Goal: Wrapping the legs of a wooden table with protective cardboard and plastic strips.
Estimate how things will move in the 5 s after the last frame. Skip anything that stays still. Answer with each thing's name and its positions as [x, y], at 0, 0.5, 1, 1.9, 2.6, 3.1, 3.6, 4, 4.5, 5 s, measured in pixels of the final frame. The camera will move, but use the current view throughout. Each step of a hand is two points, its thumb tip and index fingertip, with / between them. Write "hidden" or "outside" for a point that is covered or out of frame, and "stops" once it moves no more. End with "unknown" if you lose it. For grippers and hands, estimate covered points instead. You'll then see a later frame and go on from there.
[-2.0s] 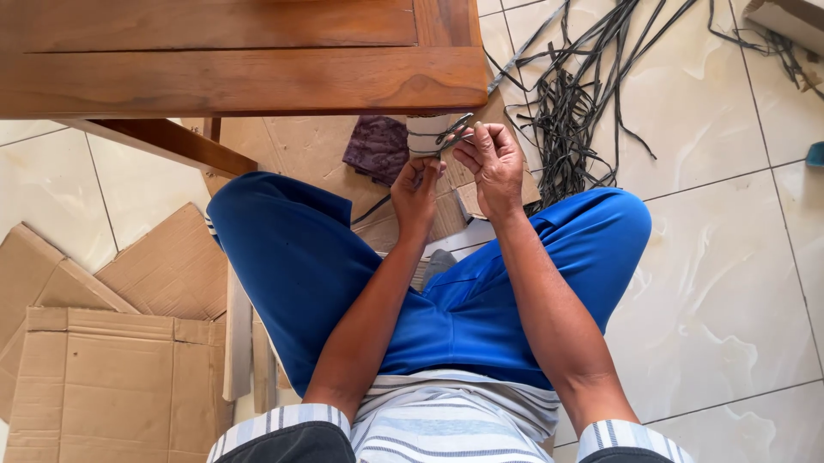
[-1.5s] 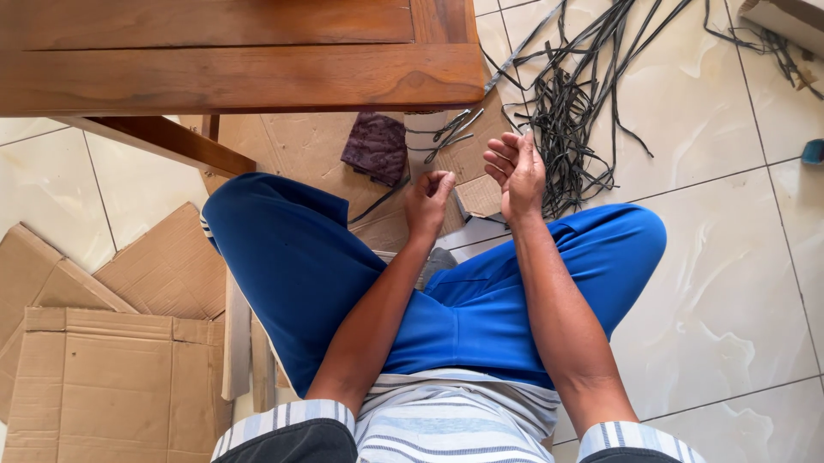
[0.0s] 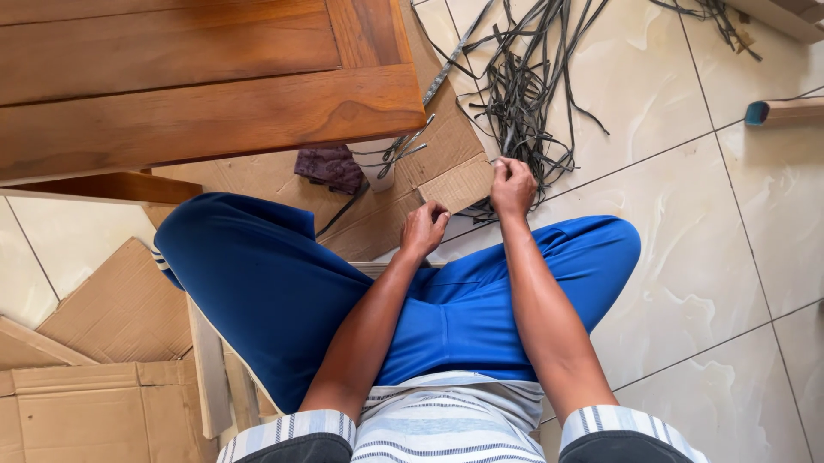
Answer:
black plastic strip: [500, 165] [423, 200] [424, 198] [405, 157] [391, 165] [397, 171] [402, 164] [401, 165] [401, 171] [396, 170]
left hand: [447, 216]/[446, 215] [414, 181]/[432, 184] [426, 189]/[431, 183] [354, 142]/[358, 125] [366, 178]/[363, 176] [397, 173]/[392, 175] [400, 167]/[396, 172] [404, 169]/[401, 173] [403, 186]/[409, 180] [397, 180]/[397, 182]
right hand: [501, 164]/[499, 161] [429, 232]/[426, 223] [419, 209]/[419, 203] [405, 148]/[391, 137] [406, 157]/[405, 155] [400, 170]/[402, 166] [403, 166]/[404, 163] [407, 164]/[406, 165] [403, 178]/[398, 170] [404, 177]/[399, 174]

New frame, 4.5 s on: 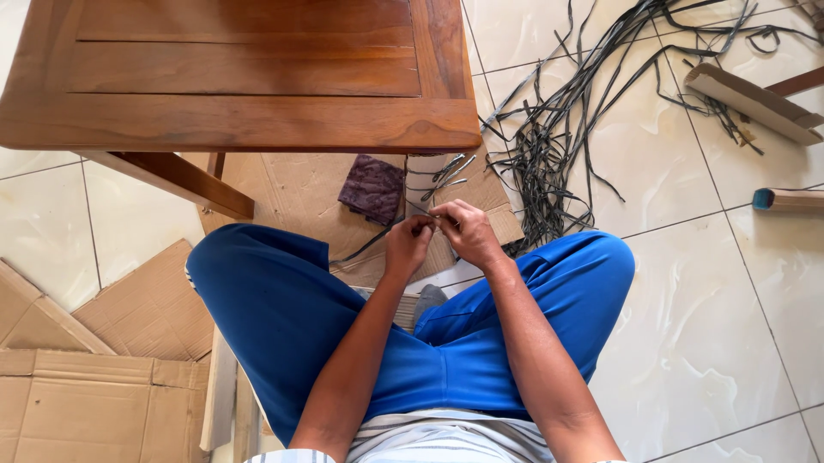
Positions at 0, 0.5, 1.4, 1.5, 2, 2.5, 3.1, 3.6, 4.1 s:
black plastic strip: [431, 216] [428, 215] [431, 211] [430, 211] [435, 212] [430, 202] stops
left hand: [430, 231]/[435, 225] [428, 224]/[427, 225] [430, 217]/[424, 221] [432, 220]/[425, 221] [433, 224]/[432, 220] [434, 221]/[429, 224] [423, 228]/[422, 228] [418, 228]/[427, 199] [422, 221]/[425, 219]
right hand: [435, 222]/[431, 215] [435, 222]/[432, 218] [436, 217]/[434, 211] [435, 217]/[432, 213] [447, 212]/[443, 210] [443, 190]/[443, 189] [437, 189]/[440, 185] [440, 201]/[442, 198] [432, 208]/[429, 198]

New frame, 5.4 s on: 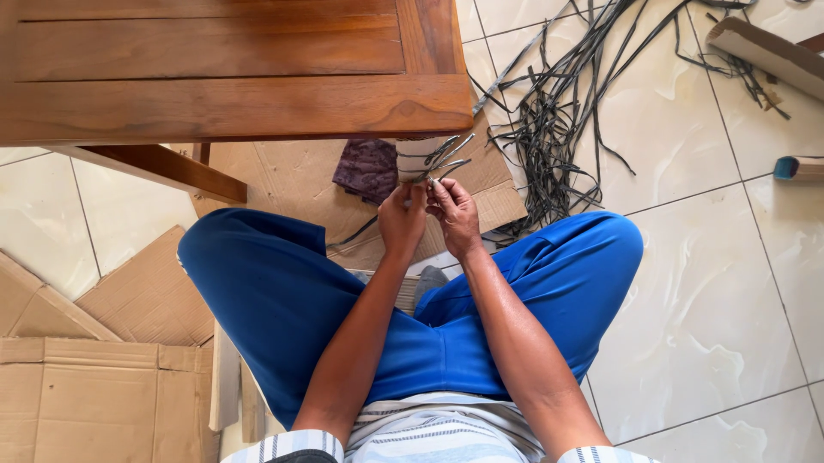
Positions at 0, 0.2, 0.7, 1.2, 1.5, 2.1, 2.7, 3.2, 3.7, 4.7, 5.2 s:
left hand: [418, 185]/[427, 194] [429, 183]/[425, 193] [426, 181]/[426, 186] [429, 176]/[428, 186] [428, 180]/[428, 190] [425, 199]/[428, 192] [427, 193]/[427, 196] [424, 189]/[422, 196] [421, 188]/[422, 194] [428, 190]/[428, 194] [430, 194]/[430, 199]
right hand: [435, 184]/[431, 184] [430, 186]/[427, 187] [430, 189]/[426, 188] [435, 186]/[431, 187] [435, 184]/[437, 183] [431, 190]/[426, 185] [433, 187]/[426, 187] [427, 202]/[426, 190] [439, 181]/[440, 176] [446, 190]/[447, 181] [456, 198]/[456, 190]

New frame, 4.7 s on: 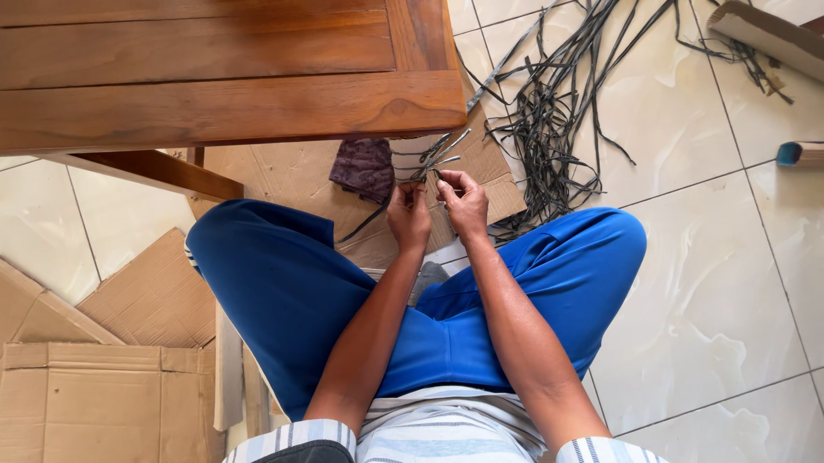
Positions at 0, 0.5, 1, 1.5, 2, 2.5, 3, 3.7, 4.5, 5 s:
black plastic strip: hidden hidden hidden [534, 215] [514, 222] [451, 235] [455, 226] [470, 179] [442, 195] [458, 193]
left hand: [422, 185]/[422, 189] [425, 188]/[425, 194] [463, 228]/[460, 227] [459, 235]/[457, 234] [462, 234]/[461, 233] [451, 211]/[455, 213] [458, 224]/[458, 223] [398, 192]/[396, 179] [398, 165]/[405, 153] [397, 176]/[400, 165]
right hand: [440, 185]/[441, 175] [451, 192]/[451, 184] [530, 188]/[532, 182] [540, 211]/[535, 210] [522, 196]/[523, 189] [461, 246]/[457, 237] [452, 210]/[454, 204] [461, 153]/[461, 149] [442, 160]/[442, 158] [471, 187]/[469, 192]

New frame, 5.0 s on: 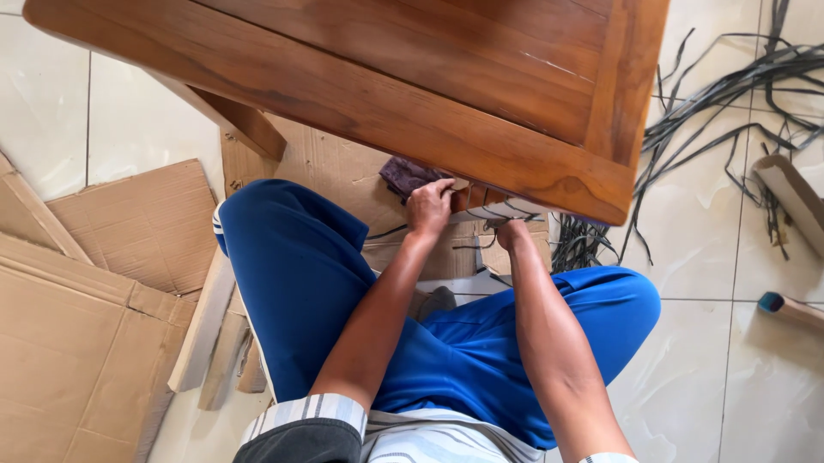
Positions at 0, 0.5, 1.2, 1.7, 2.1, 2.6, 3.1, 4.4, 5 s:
black plastic strip: [487, 225] [476, 217] [461, 224] [461, 226] [463, 230] [464, 232] [462, 224] stops
left hand: [448, 192]/[455, 182] [451, 213]/[447, 210] [462, 225]/[456, 220] [461, 223]/[457, 222] [463, 235]/[463, 228] [461, 241]/[459, 237] [456, 221]/[457, 222] [461, 243]/[457, 242] [453, 244]/[452, 241]
right hand: [491, 220]/[488, 223] [492, 218]/[487, 219] [468, 227]/[470, 224] [470, 230]/[470, 229] [474, 236]/[478, 230] [476, 241]/[468, 236] [468, 234]/[467, 231] [480, 224]/[482, 220] [484, 214]/[483, 210]

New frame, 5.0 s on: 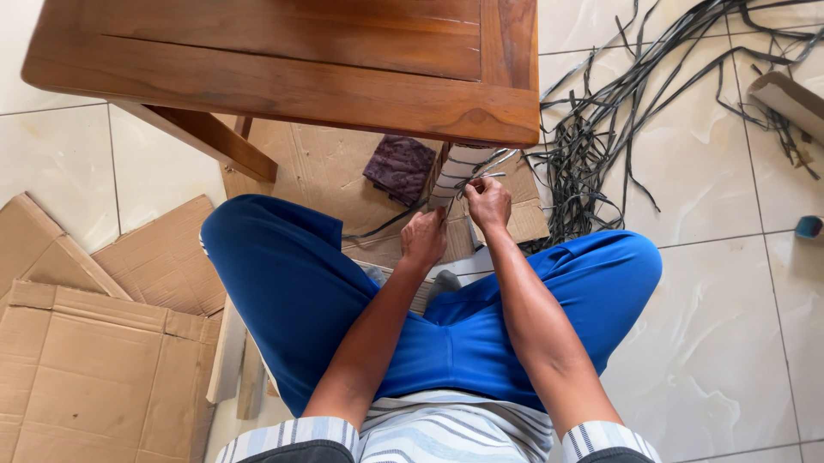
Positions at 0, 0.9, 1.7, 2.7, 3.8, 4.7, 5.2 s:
left hand: [444, 222]/[442, 220] [450, 221]/[449, 220] [442, 202]/[442, 210] [449, 212]/[453, 201] [447, 200]/[447, 203] [442, 200]/[442, 202] [440, 204]/[439, 207]
right hand: [469, 188]/[469, 185] [453, 204]/[452, 197] [456, 201]/[451, 200] [457, 198]/[460, 198] [452, 196]/[448, 200] [460, 199]/[463, 194] [469, 190]/[471, 188]

